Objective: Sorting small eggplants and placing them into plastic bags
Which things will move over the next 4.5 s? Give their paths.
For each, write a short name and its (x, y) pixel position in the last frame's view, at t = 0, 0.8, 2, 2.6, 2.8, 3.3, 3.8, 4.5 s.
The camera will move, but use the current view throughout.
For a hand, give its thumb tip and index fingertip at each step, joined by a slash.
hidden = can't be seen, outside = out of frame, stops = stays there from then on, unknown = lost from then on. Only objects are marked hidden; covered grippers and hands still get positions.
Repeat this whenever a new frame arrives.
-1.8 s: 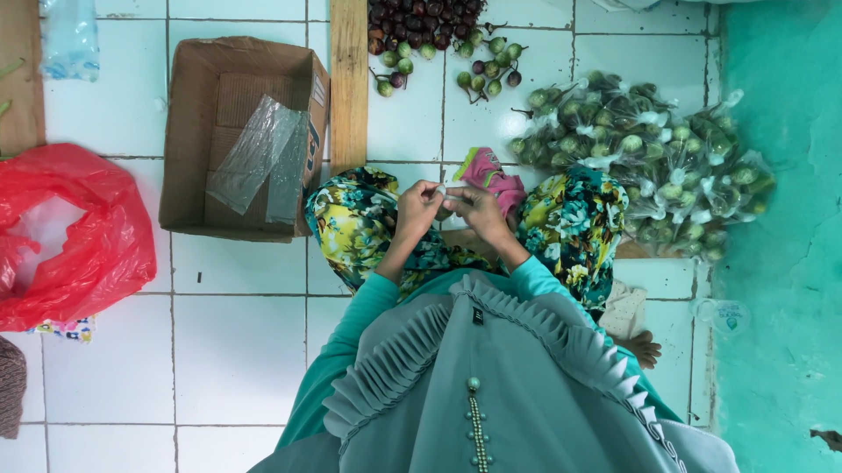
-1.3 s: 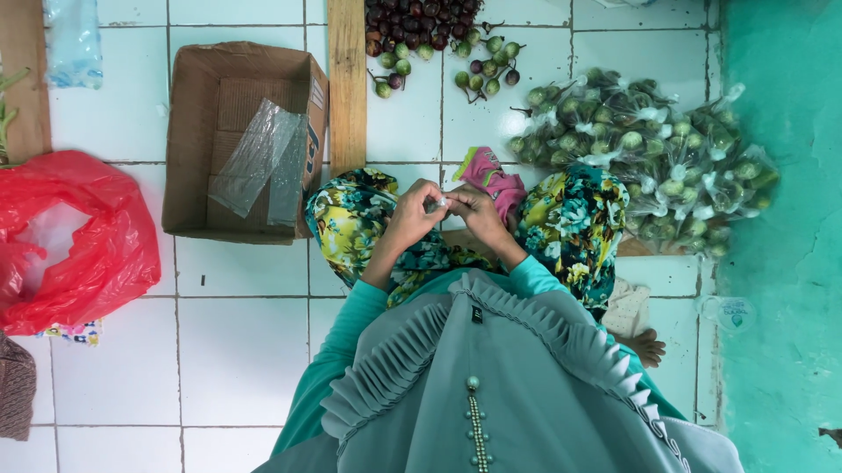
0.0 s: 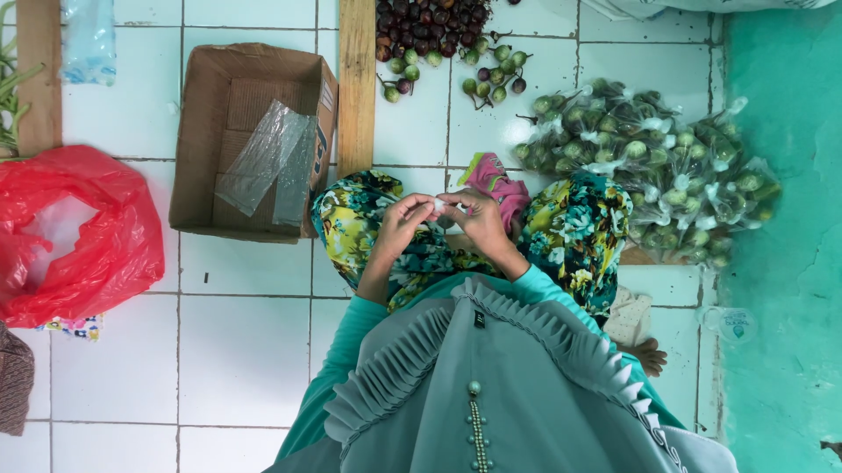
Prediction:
knotted clear bag of eggplants: (441, 215) (441, 209) (558, 125) (567, 131) (569, 130) (550, 140) hidden hidden
pink cloth: (497, 184) (497, 184) (497, 184) (497, 184) (497, 184) (472, 200) (455, 210) (455, 210)
left hand: (433, 206)/(438, 203) (431, 209)/(435, 190) (546, 118)/(542, 98) (540, 136)/(561, 111) (540, 138)/(558, 112) (464, 223)/(469, 207) (413, 188)/(414, 178) (264, 185)/(257, 178)
right hand: (435, 209)/(437, 198) (441, 193)/(436, 185) (600, 135)/(599, 123) (598, 136)/(608, 108) (598, 136)/(607, 109) (479, 211)/(470, 203) (429, 186)/(423, 178) (288, 194)/(284, 194)

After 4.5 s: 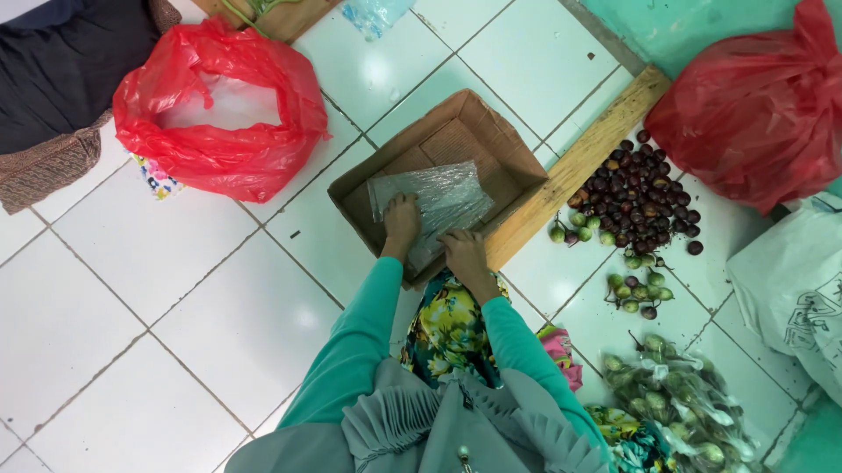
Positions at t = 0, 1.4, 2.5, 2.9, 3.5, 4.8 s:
pink cloth: (559, 355) (559, 371) (622, 413) (636, 402) (611, 410) (563, 421)
clear plastic bag: (428, 194) (520, 297) (517, 303) stops
small green eggplant: (614, 281) (614, 281) (598, 271) (606, 369) hidden (549, 374)
left hand: (417, 209)/(416, 198) (509, 295)/(510, 294) (596, 275)/(591, 263) (605, 362)/(594, 357) (564, 372)/(552, 375) (556, 365)/(543, 375)
right hand: (443, 242)/(438, 238) (540, 389)/(543, 371) (614, 400)/(611, 382) (624, 395)/(623, 376) (577, 407)/(591, 393) (588, 406)/(598, 403)

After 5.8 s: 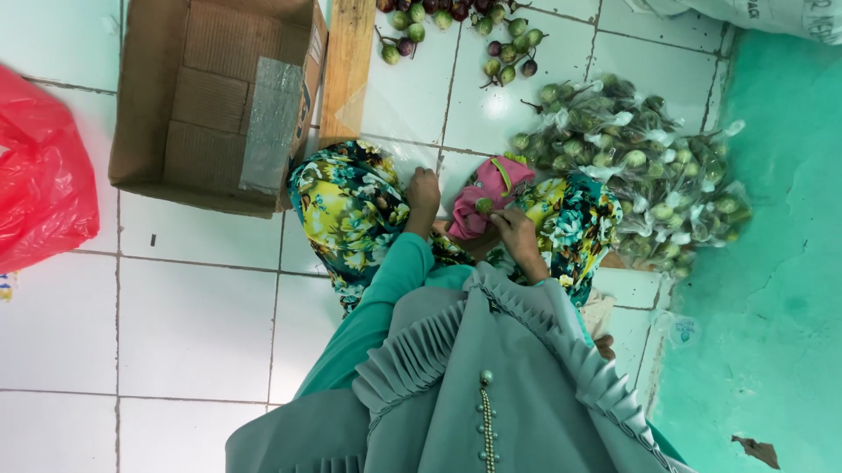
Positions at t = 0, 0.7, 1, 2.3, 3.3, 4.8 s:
pink cloth: (487, 194) (487, 194) (487, 194) (475, 190) (468, 210) (482, 196)
clear plastic bag: (401, 151) (447, 199) (460, 190) (436, 156) stops
small green eggplant: (484, 206) (463, 197) (471, 197) hidden (405, 168) (405, 168)
small green eggplant: (389, 54) (389, 54) (389, 54) (377, 52) (446, 193) (460, 191)
left hand: (436, 180)/(430, 178) (447, 192)/(446, 186) (452, 189)/(453, 183) (390, 67)/(384, 44) (453, 195)/(452, 185) (468, 203)/(471, 189)
right hand: (489, 215)/(491, 212) (472, 202)/(469, 197) (472, 198)/(469, 191) (448, 207)/(447, 182) (478, 222)/(479, 188) (483, 203)/(483, 179)

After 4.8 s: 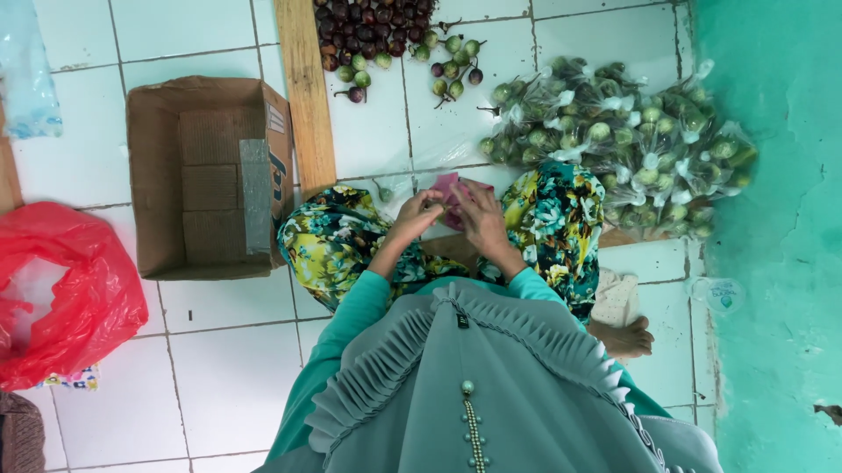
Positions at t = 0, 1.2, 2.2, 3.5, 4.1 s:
clear plastic bag: (414, 173) (424, 173) (405, 194) (416, 177) (416, 177)
small green eggplant: (437, 201) (447, 151) hidden hidden hidden
small purple eggplant: (355, 95) (355, 95) (355, 95) (365, 130) (416, 202)
left hand: (441, 211)/(444, 197) (422, 173)/(431, 176) (396, 204)/(400, 197) (371, 135)/(362, 122) (409, 200)/(411, 191)
right hand: (459, 206)/(450, 184) (465, 161)/(464, 155) (441, 211)/(432, 186) (433, 204)/(428, 178) (471, 206)/(462, 190)

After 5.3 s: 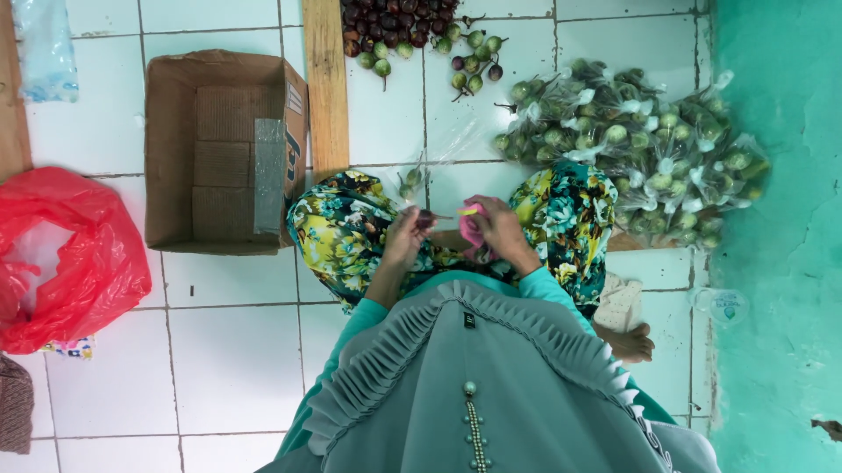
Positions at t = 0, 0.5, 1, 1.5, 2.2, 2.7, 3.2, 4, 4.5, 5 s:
pink cloth: (476, 223) (468, 208) (466, 212) (466, 212) (466, 212) (466, 212) (467, 190) (461, 181) (461, 182) (466, 177)
clear plastic bag: (432, 164) (432, 164) (430, 154) (454, 164) (406, 186) (408, 182) (406, 165) (404, 151) stops
small purple eggplant: (424, 219) (458, 201) (511, 188) (496, 141) (406, 167) hidden hidden hidden hidden hidden
small green eggplant: (382, 68) (382, 68) (382, 68) (382, 68) (382, 68) (382, 68) (382, 68) (371, 60) (373, 70) (404, 182)
left hand: (415, 211)/(418, 209) (456, 185)/(458, 186) (466, 136)/(476, 127) (459, 158)/(455, 159) (409, 180)/(408, 180) (396, 180)/(394, 180) (411, 161)/(416, 154) (386, 72)/(374, 69) (381, 79)/(368, 64) (409, 178)/(396, 175)
right hand: (470, 217)/(470, 202) (473, 207)/(469, 199) (521, 196)/(517, 190) (508, 150)/(509, 144) (411, 162)/(405, 165) (436, 151)/(425, 148) (462, 208)/(449, 176) (450, 190)/(440, 162) (442, 194)/(439, 166) (455, 189)/(442, 163)

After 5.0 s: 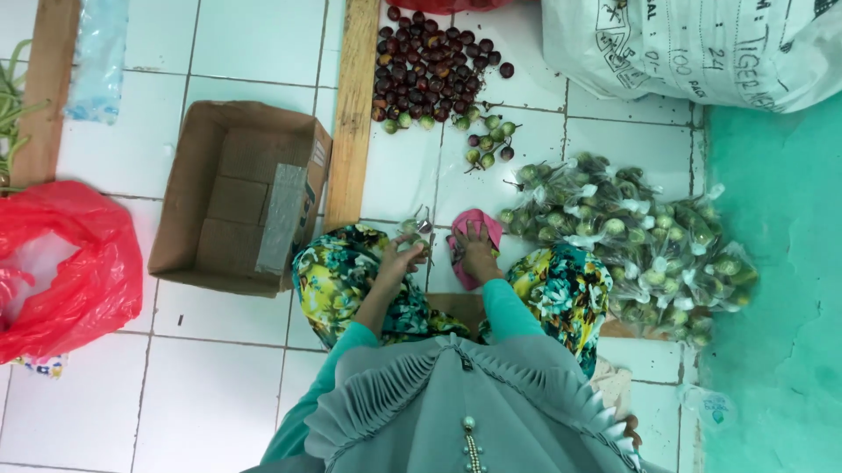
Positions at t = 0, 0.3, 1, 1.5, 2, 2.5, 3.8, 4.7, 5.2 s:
pink cloth: (475, 243) (466, 265) (461, 283) (462, 282) (495, 260) (487, 277) stops
clear plastic bag: (418, 210) (418, 210) (418, 210) (418, 210) (418, 210) (433, 198) (422, 238) (409, 245) (423, 241)
small green eggplant: (418, 246) (423, 265) (441, 272) (452, 272) (464, 272) (474, 258) (425, 217) hidden hidden
left hand: (423, 242)/(411, 236) (417, 257)/(435, 271) (439, 259)/(439, 271) (460, 279)/(460, 285) (457, 261)/(458, 282) (453, 181)/(449, 177) (421, 237)/(422, 239) (392, 253)/(389, 249) (401, 255)/(403, 255)
right hand: (463, 254)/(454, 227) (467, 271)/(469, 244) (462, 282)/(466, 268) (459, 278)/(467, 267) (459, 273)/(464, 261) (485, 248)/(483, 254) (430, 210)/(438, 211) (397, 259)/(404, 241) (420, 267)/(428, 261)

